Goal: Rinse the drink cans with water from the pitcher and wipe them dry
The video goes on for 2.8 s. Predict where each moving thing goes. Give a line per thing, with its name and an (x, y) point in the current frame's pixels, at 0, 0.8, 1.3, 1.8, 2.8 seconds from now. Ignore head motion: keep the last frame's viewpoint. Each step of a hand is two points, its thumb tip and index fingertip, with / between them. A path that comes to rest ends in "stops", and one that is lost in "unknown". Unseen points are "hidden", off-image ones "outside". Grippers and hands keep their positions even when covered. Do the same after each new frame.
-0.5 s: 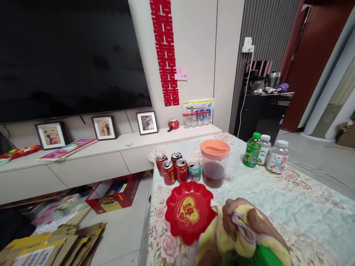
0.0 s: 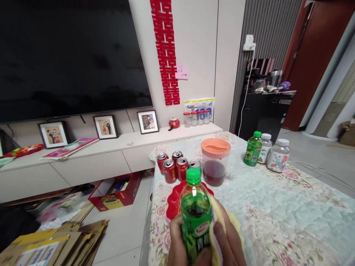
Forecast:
green tea bottle: (221, 232) (177, 203) (162, 204) (161, 199) (199, 218)
yellow cloth with purple trim: (229, 231) (213, 230) (214, 230) (214, 238) (228, 225)

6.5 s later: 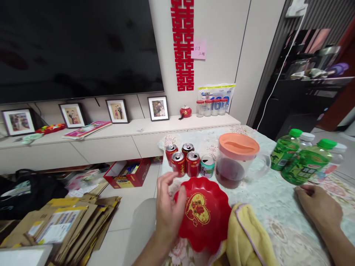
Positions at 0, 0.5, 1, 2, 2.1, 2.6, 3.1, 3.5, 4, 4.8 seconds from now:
yellow cloth with purple trim: (248, 238) (248, 238) (248, 238) (248, 238) (248, 238) outside outside (246, 265) stops
red drink can: (179, 164) (179, 164) (178, 164) (197, 186) (200, 189) (200, 192) (199, 192) (202, 194) (202, 193) (206, 195)
clear pitcher with orange lid: (235, 160) (235, 160) (235, 160) (235, 160) (235, 160) (235, 160) (235, 160) (235, 160) (235, 160) (246, 169)
left hand: (180, 186)/(177, 175) (180, 170)/(167, 157) (183, 170)/(170, 157) (205, 193)/(190, 178) (207, 197)/(192, 181) (209, 198)/(193, 183) (207, 199)/(192, 181) (210, 202)/(194, 183) stops
right hand: (297, 187)/(299, 186) (296, 185)/(298, 190) (296, 187)/(296, 189) (298, 186)/(298, 188) (296, 185)/(296, 186) (249, 238)/(237, 226) (244, 247)/(234, 242) (248, 206)/(246, 209) (266, 168)/(261, 164) (285, 162)/(296, 182)

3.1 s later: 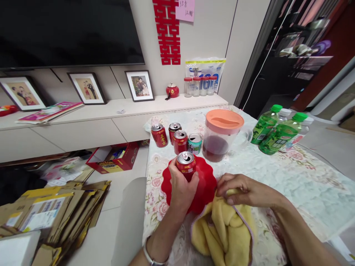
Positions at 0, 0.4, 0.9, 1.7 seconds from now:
yellow cloth with purple trim: (225, 229) (224, 217) stops
clear pitcher with orange lid: (221, 135) (221, 135) (221, 135) (230, 142)
right hand: (224, 206)/(215, 203) (230, 174)/(227, 177) (248, 141)/(244, 139) (265, 133)/(271, 150)

